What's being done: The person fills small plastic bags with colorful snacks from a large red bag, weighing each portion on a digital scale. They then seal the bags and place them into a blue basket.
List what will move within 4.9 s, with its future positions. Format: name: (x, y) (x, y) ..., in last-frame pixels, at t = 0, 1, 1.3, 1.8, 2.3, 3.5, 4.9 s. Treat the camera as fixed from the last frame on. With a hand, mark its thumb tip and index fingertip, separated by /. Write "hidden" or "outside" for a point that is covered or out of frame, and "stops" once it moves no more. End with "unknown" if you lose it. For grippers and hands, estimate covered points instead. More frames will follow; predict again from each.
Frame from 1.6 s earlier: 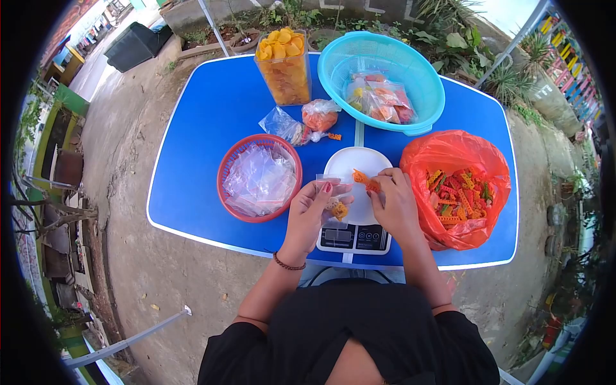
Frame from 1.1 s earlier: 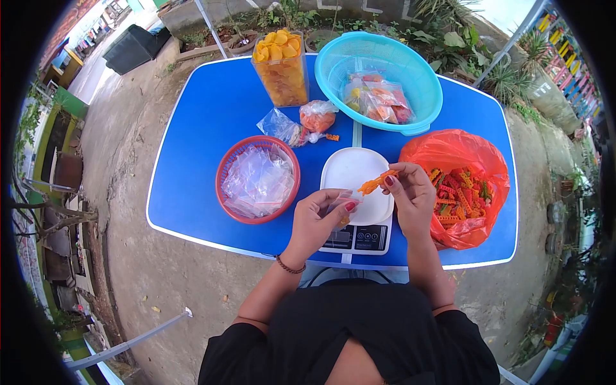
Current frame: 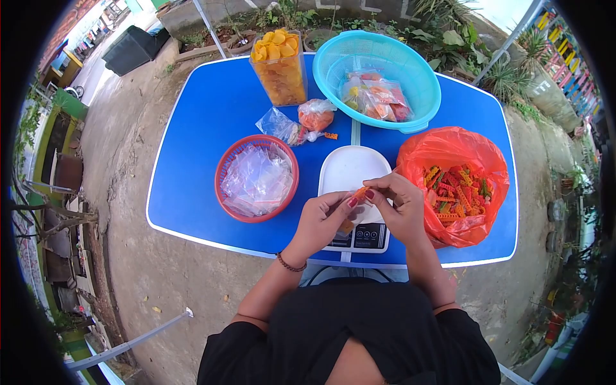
small clear zip bag with orange and yellow snacks: (350, 216) (350, 219) (350, 214) (361, 214) (359, 216) (370, 174) (381, 92)
orange lattice snack stick: (360, 193) (354, 215) (352, 213) (369, 209) hidden (378, 174) hidden
left hand: (352, 200)/(359, 195) (356, 209)/(361, 205) (357, 207)/(359, 200) (356, 200)/(357, 199) (362, 206)/(361, 206) (360, 191)/(352, 176) (270, 198)/(272, 180)
right hand: (370, 195)/(366, 182) (373, 217)/(374, 213) (378, 205)/(380, 200) (384, 204)/(385, 201) (376, 210)/(378, 207) (390, 187)/(392, 181) (293, 202)/(283, 192)

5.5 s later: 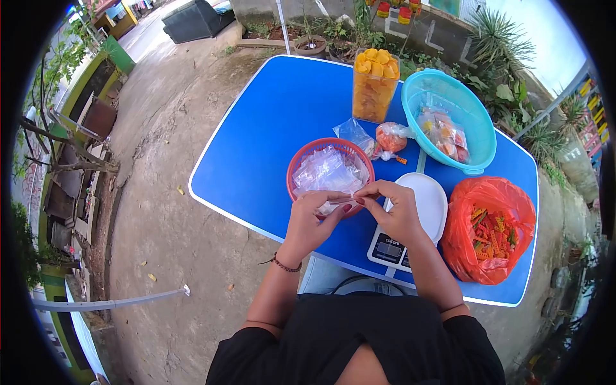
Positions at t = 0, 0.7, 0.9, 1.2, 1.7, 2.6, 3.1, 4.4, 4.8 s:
small clear zip bag with red and yellow snacks: (339, 203) (441, 229) (459, 237) (469, 245) (464, 253) (461, 253) (470, 248) (463, 249) (462, 249)
left hand: (342, 212)/(344, 194) (441, 232)/(444, 225) (461, 242)/(464, 232) (476, 246)/(478, 243) (467, 256)/(464, 252) (465, 257)/(465, 254) (477, 242)/(480, 239) (472, 244)/(468, 246) (472, 244)/(469, 242)
right hand: (363, 202)/(359, 193) (452, 236)/(456, 232) (475, 242)/(478, 239) (484, 242)/(483, 235) (493, 244)/(494, 233) (470, 236)/(474, 230) (497, 240)/(501, 234) (494, 243)/(498, 235) (481, 245)/(482, 235)

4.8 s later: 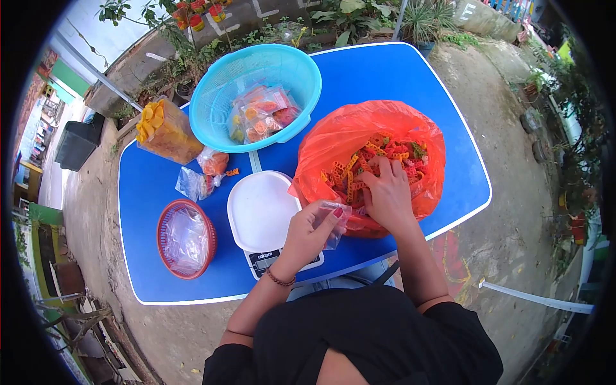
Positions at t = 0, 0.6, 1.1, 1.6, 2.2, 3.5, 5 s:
small clear zip bag with red and yellow snacks: (333, 222) (335, 222) (337, 220) (339, 213) (334, 205) (336, 200) (328, 226)
yellow lattice snack piece: hidden (365, 179) (349, 200) hidden hidden hidden hidden
left hand: (338, 212)/(342, 206) (340, 210)/(345, 206) (344, 217)/(345, 206) (342, 211)/(348, 206) (333, 197)/(340, 192) (336, 194)/(344, 189) (329, 214)/(338, 211)
right hand: (371, 192)/(364, 181) (369, 185)/(373, 171) (352, 213)/(350, 209) (393, 170)/(392, 154) (386, 183)/(376, 171) (397, 161)/(391, 145) (345, 218)/(344, 212)

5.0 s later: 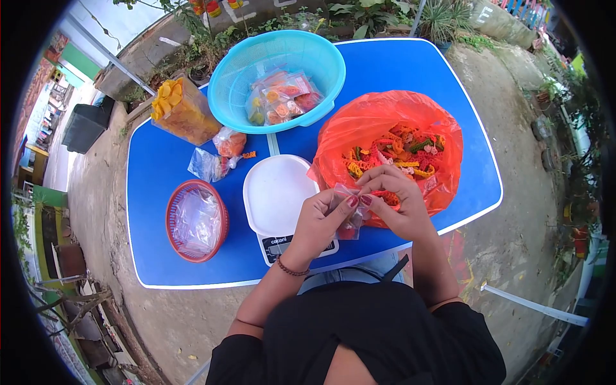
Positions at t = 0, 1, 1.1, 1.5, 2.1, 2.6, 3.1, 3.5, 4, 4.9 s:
small clear zip bag with red and yellow snacks: (349, 212) (335, 202) (334, 204) (338, 217) (376, 214) (371, 207) (364, 196) (353, 199) (359, 201) (363, 208)
yellow lattice snack piece: hidden (332, 208) (335, 212) (333, 227) (347, 215) (356, 206) hidden hidden hidden hidden
red lattice snack piece: (362, 198) (347, 213) (347, 214) (343, 237) hidden hidden hidden hidden hidden hidden
small red snack piece: hidden hidden hidden hidden hidden hidden hidden hidden (376, 185) (363, 205)
left hand: (352, 199)/(359, 197) (319, 196)/(337, 185) (323, 199)/(335, 187) (334, 210)/(337, 197) (379, 219)/(381, 202) (372, 205)/(375, 198) (368, 190)/(372, 181) (356, 186)/(360, 182) (367, 203)/(363, 192) (364, 196)/(373, 190)
right hand: (367, 203)/(367, 197) (360, 210)/(357, 203) (358, 210)/(357, 201) (355, 196)/(353, 190) (383, 189)/(386, 169) (418, 161)/(417, 151) (398, 175)/(387, 164) (380, 187)/(373, 172) (378, 193)/(379, 181) (374, 212)/(373, 200)

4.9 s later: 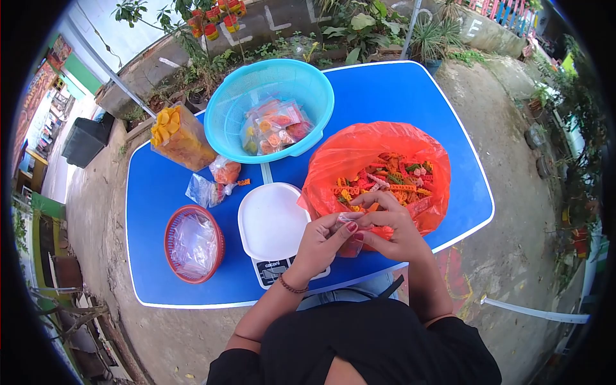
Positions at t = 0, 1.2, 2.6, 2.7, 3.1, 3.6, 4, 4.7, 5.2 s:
small clear zip bag with red and yellow snacks: (349, 234) (338, 228) (265, 235) (265, 231) (282, 178) (272, 134) stops
yellow lattice snack piece: hidden hidden (239, 261) (240, 255) (252, 194) hidden hidden hidden hidden
red lattice snack piece: hidden hidden (246, 251) (247, 245) (263, 191) hidden hidden hidden hidden
small red snack piece: (350, 231) (329, 236) (243, 248) (244, 242) (262, 187) hidden hidden hidden hidden
empty small clear zip bag: hidden hidden hidden hidden hidden hidden (195, 241) (175, 255) (222, 256)
left hand: (350, 222)/(360, 216) (314, 229)/(318, 223) (231, 249)/(232, 244) (233, 248)/(229, 235) (253, 215)/(245, 206) (256, 192)/(248, 174) (196, 244)/(189, 233) (176, 258)/(160, 250) (213, 239)/(227, 229)
right hand: (361, 237)/(359, 225) (345, 225)/(346, 222) (250, 261)/(247, 231) (257, 256)/(259, 225) (274, 205)/(271, 200) (265, 178)/(255, 166) (203, 234)/(193, 229) (179, 240)/(171, 238) (245, 273)/(225, 263)

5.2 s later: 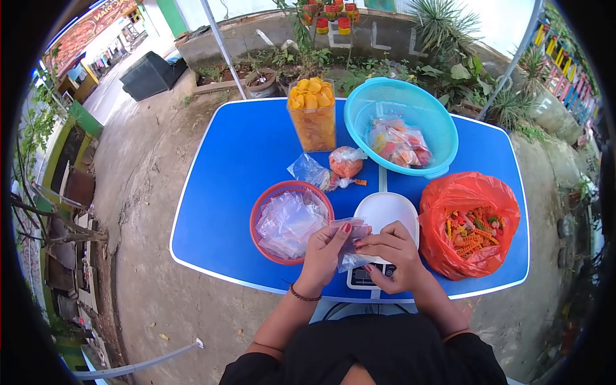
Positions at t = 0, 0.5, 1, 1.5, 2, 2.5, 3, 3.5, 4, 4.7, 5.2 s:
empty small clear zip bag: (352, 244) (413, 252) (446, 262) (453, 262) (455, 267) (445, 272) (444, 273) (447, 273) (449, 275) (450, 273) (457, 266)
left hand: (347, 226)/(360, 220) (415, 255)/(418, 241) (445, 270)/(455, 252) (454, 266)/(455, 262) (458, 267)/(457, 262) (442, 274)/(440, 270) (440, 276)/(439, 272) (445, 275)/(443, 270) (447, 276)/(446, 270) (450, 276)/(449, 270) (459, 268)/(458, 264)
right hand: (373, 266)/(363, 252) (427, 257)/(432, 249) (462, 266)/(460, 258) (454, 242)/(454, 229) (478, 226)/(477, 222) (484, 239)/(483, 231) (455, 234)/(455, 227) (478, 226)/(479, 220) (459, 243)/(457, 234) (472, 244)/(473, 229) (469, 249)/(465, 240)

